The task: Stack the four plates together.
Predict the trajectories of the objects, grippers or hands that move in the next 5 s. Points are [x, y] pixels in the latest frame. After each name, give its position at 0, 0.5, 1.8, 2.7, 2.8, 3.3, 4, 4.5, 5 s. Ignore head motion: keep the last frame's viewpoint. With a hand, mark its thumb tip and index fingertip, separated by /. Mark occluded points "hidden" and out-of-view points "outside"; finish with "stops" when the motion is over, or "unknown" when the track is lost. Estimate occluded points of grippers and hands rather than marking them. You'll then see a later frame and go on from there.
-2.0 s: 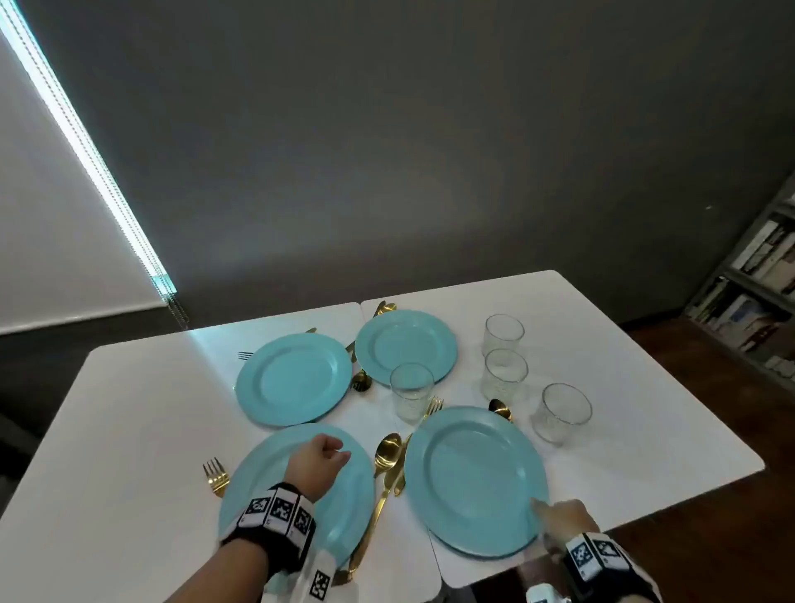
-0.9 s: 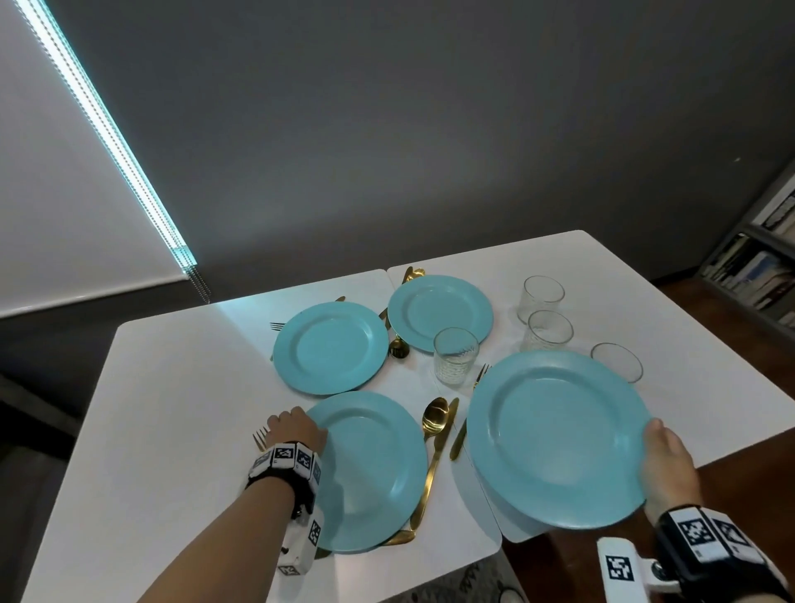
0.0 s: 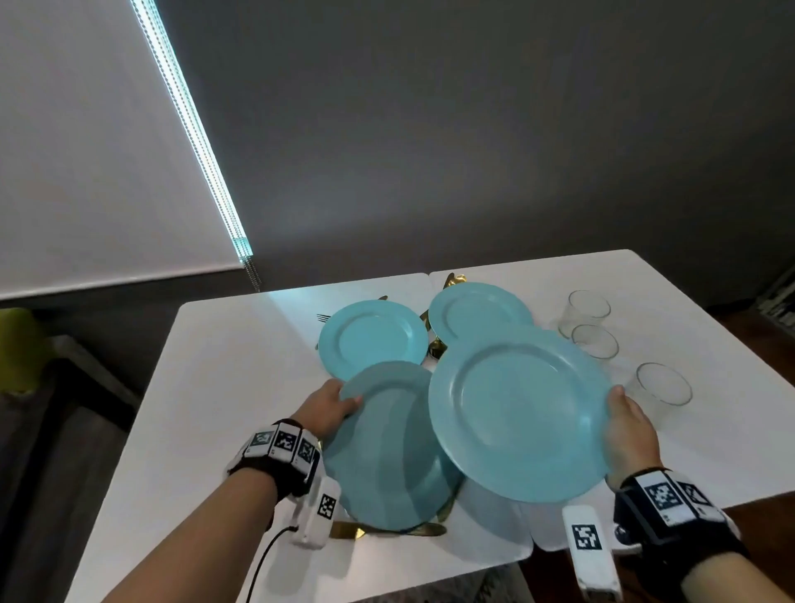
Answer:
turquoise plate: [524, 414] [474, 367] [413, 309] [346, 319] [346, 320] [344, 322] [342, 298] [354, 298] [389, 299]
turquoise plate: [393, 445] [412, 361] [416, 301] [342, 307] [341, 308] [340, 309] [339, 285] [353, 287] [390, 287]
turquoise plate: [373, 339] [373, 339] [373, 339] [373, 339] [373, 339] [373, 331] [380, 292] [452, 218] [414, 265]
left hand: [359, 395]/[348, 393] [364, 340]/[362, 338] [366, 295]/[361, 298] [304, 312]/[297, 315] [303, 312]/[296, 316] [301, 315]/[294, 319] [295, 295]/[291, 298] [308, 292]/[301, 297] [341, 280]/[344, 290]
right hand: [615, 387]/[595, 391] [563, 339]/[544, 345] [464, 296]/[459, 302] [416, 358]/[413, 361] unknown

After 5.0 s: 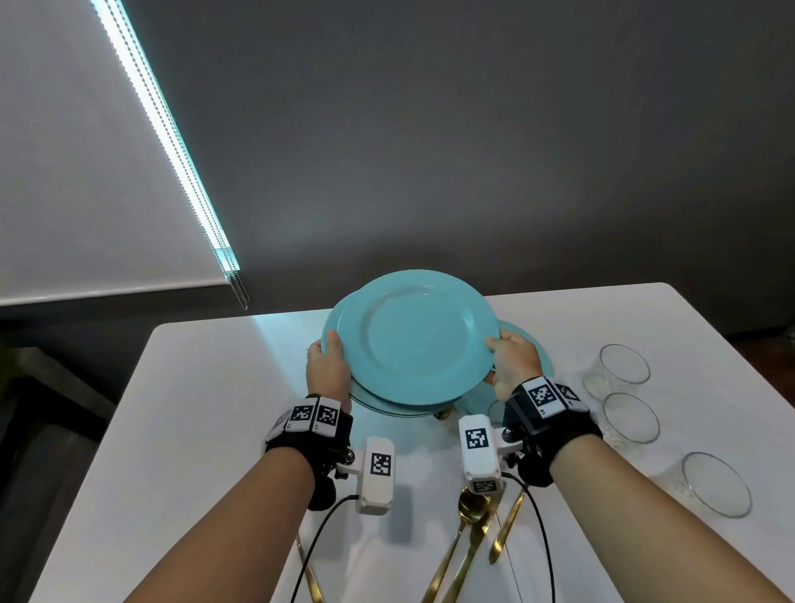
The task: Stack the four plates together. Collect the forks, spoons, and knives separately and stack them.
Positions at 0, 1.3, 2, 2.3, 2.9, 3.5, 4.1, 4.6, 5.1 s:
turquoise plate: [419, 337] [425, 349] [437, 347] [440, 348] [469, 359] [464, 407] hidden hidden hidden
turquoise plate: [512, 361] [499, 368] [507, 351] [529, 325] [514, 313] [455, 387] [300, 370] [196, 401] [219, 390]
left hand: [330, 330]/[336, 337] [370, 345]/[357, 330] [380, 343]/[368, 326] [379, 342]/[368, 326] [386, 333]/[390, 333] [361, 367]/[373, 363] [240, 379]/[230, 383] [142, 422]/[131, 439] [175, 428]/[173, 441]
right hand: [488, 342]/[480, 329] [522, 386]/[541, 379] [534, 354]/[538, 359] [574, 321]/[573, 326] [605, 303]/[594, 308] [529, 368]/[522, 364] [406, 372]/[411, 378] [373, 384]/[378, 399] [378, 395]/[385, 410]

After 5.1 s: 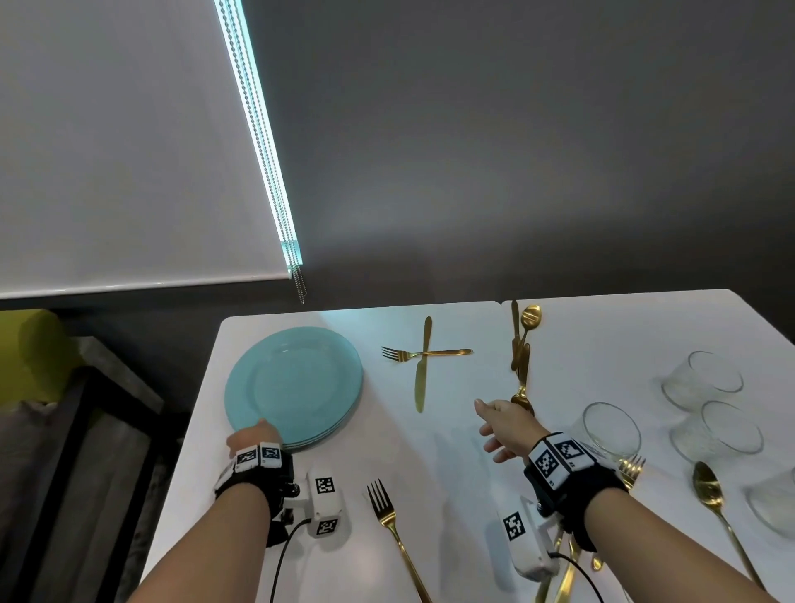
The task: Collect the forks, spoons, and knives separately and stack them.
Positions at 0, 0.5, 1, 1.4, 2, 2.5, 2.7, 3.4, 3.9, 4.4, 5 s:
gold spoon: [548, 578] [548, 578] [548, 578] [548, 578] [532, 499] [567, 437] [609, 436] hidden hidden hidden hidden
gold fork: [616, 507] [616, 507] [616, 507] [616, 507] [623, 511] [654, 516] [686, 472] hidden hidden hidden hidden
gold spoon: [725, 522] [725, 522] [725, 522] [725, 522] [725, 522] [725, 522] [726, 523] [729, 526] [706, 529] [665, 430] hidden
bunch of gold spoons and forks: hidden hidden hidden hidden hidden hidden hidden [671, 457] [683, 455] [675, 443] [507, 397]
left hand: [260, 424]/[253, 436] [274, 425]/[248, 427] [523, 411]/[500, 383] [586, 498]/[543, 464] [552, 517]/[549, 520] [584, 422]/[599, 445] [627, 423]/[647, 450] [675, 440]/[695, 469] [684, 450]/[707, 460] [675, 435]/[707, 447] [513, 386]/[522, 391]
right hand: [477, 397]/[477, 412] [508, 424]/[507, 436] [657, 492]/[653, 499] [740, 535]/[738, 544] [620, 493]/[636, 510] [639, 501]/[658, 526] [672, 456]/[681, 474] [724, 509]/[731, 514] [742, 535]/[738, 533] [690, 444]/[703, 452] [539, 387]/[542, 385]

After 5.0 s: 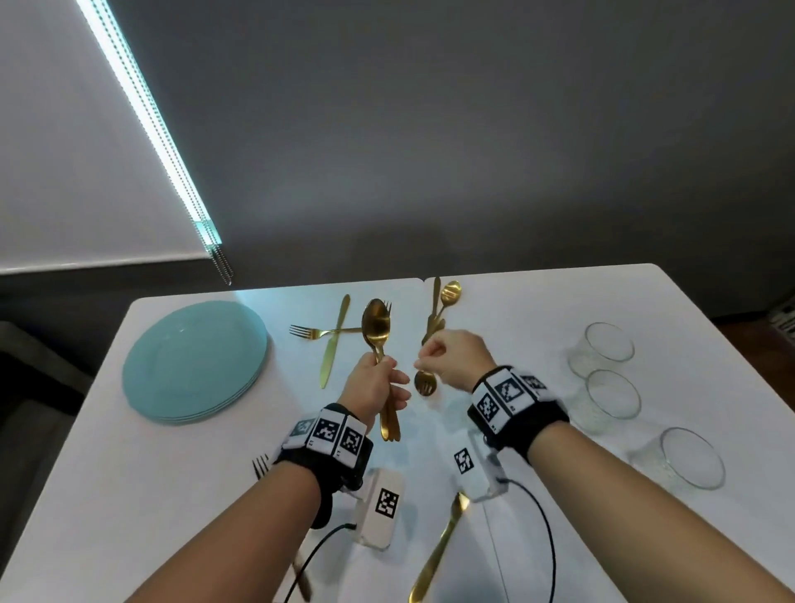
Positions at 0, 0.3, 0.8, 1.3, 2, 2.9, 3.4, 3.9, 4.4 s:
gold fork: [431, 361] [431, 361] [427, 351] [420, 385] [384, 393] [351, 354] hidden hidden hidden
gold spoon: [430, 364] [430, 364] [430, 364] [414, 387] [389, 399] [389, 399] [395, 402] [369, 338] [354, 345]
bunch of gold spoons and forks: [383, 369] [351, 365] [341, 362] [350, 363] [336, 364] [347, 370] [330, 364] [334, 356] [351, 352]
left hand: [389, 358]/[397, 363] [360, 357]/[363, 360] [348, 353]/[355, 358] [357, 352]/[363, 359] [344, 354]/[350, 359] [350, 357]/[363, 362] [335, 353]/[347, 358] [336, 342]/[348, 349] [352, 342]/[365, 347]
right hand: [414, 358]/[419, 357] [434, 333]/[433, 334] [430, 347]/[428, 354] [421, 359]/[418, 364] [385, 401]/[389, 393] [364, 357]/[369, 362] [399, 395]/[393, 399] [365, 332]/[372, 335] [385, 319]/[394, 327]

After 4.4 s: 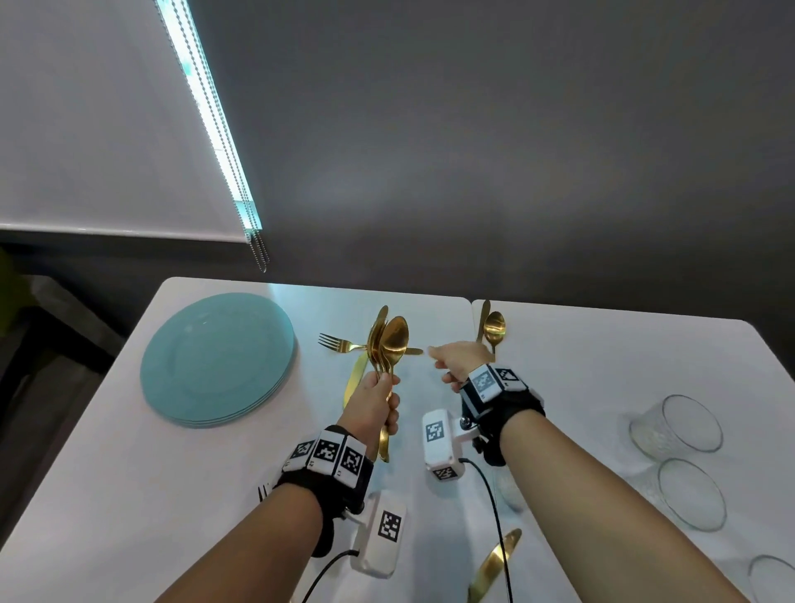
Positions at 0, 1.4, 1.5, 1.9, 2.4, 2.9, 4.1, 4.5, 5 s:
gold spoon: [494, 344] [379, 376] [366, 383] hidden hidden hidden hidden hidden hidden
gold fork: [369, 347] [369, 347] [369, 347] [363, 347] [366, 355] [384, 383] hidden hidden hidden
gold fork: hidden hidden hidden hidden hidden hidden [276, 580] [279, 561] [271, 520]
bunch of gold spoons and forks: [384, 385] [365, 383] [365, 385] [331, 393] [323, 401] [348, 417] [261, 542] [172, 540] [226, 540]
left hand: [387, 373]/[400, 382] [373, 367]/[381, 382] [371, 369]/[378, 387] [338, 382]/[344, 392] [331, 386]/[338, 398] [355, 399]/[361, 407] [284, 482]/[286, 515] [208, 499]/[208, 514] [255, 499]/[258, 523]
right hand: [426, 350]/[435, 362] [380, 386]/[383, 402] [367, 397]/[374, 411] [387, 362]/[389, 356] [397, 359]/[394, 358] [384, 405]/[385, 411] [333, 583]/[345, 581] [284, 560]/[297, 560] [270, 510]/[283, 526]

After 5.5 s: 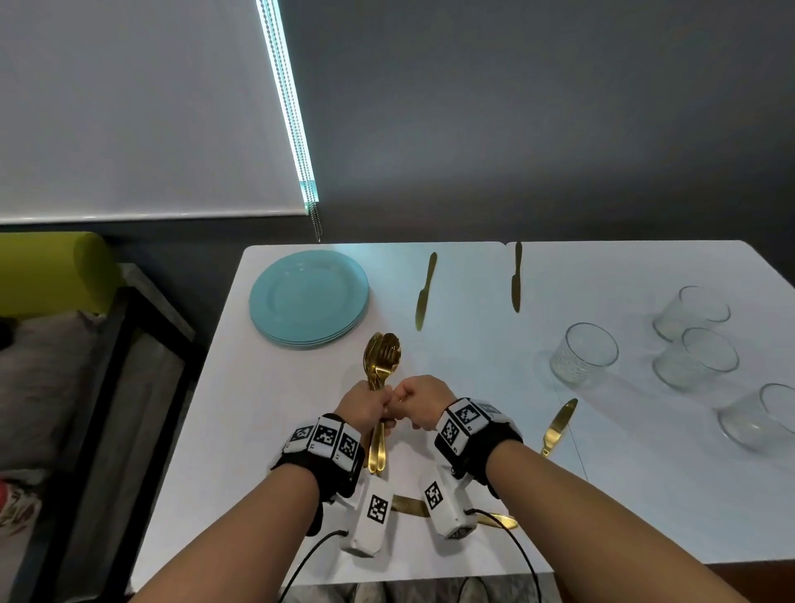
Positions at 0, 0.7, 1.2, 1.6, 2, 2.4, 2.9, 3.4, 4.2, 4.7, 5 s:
bunch of gold spoons and forks: [378, 402] [268, 410] [269, 409] [267, 409] [267, 406] [268, 418] stops
gold knife: [452, 512] [452, 512] [452, 512] [452, 512] [452, 512] [433, 509] [443, 474] [458, 437] [446, 405] [441, 392] [462, 360]
gold knife: [545, 451] [545, 451] [545, 451] [545, 451] [545, 451] [545, 451] [545, 451] [545, 451] [536, 463] [479, 406] [466, 367]
left hand: [388, 388]/[394, 404] [284, 411]/[261, 413] [291, 410]/[261, 415] [289, 406]/[258, 413] [294, 399]/[265, 396] [362, 390]/[355, 373] [394, 396]/[391, 379] [455, 454]/[463, 462] [438, 417]/[449, 432] [440, 400]/[448, 413] [457, 368]/[469, 381]
right hand: [379, 408]/[395, 409] [411, 422]/[420, 424] [428, 412]/[436, 414] [430, 419]/[439, 423] [428, 458]/[433, 448] [450, 523]/[453, 504] [443, 486]/[458, 486] [461, 445]/[466, 451] [527, 474]/[539, 482] [476, 428]/[474, 434] [466, 390]/[468, 400]

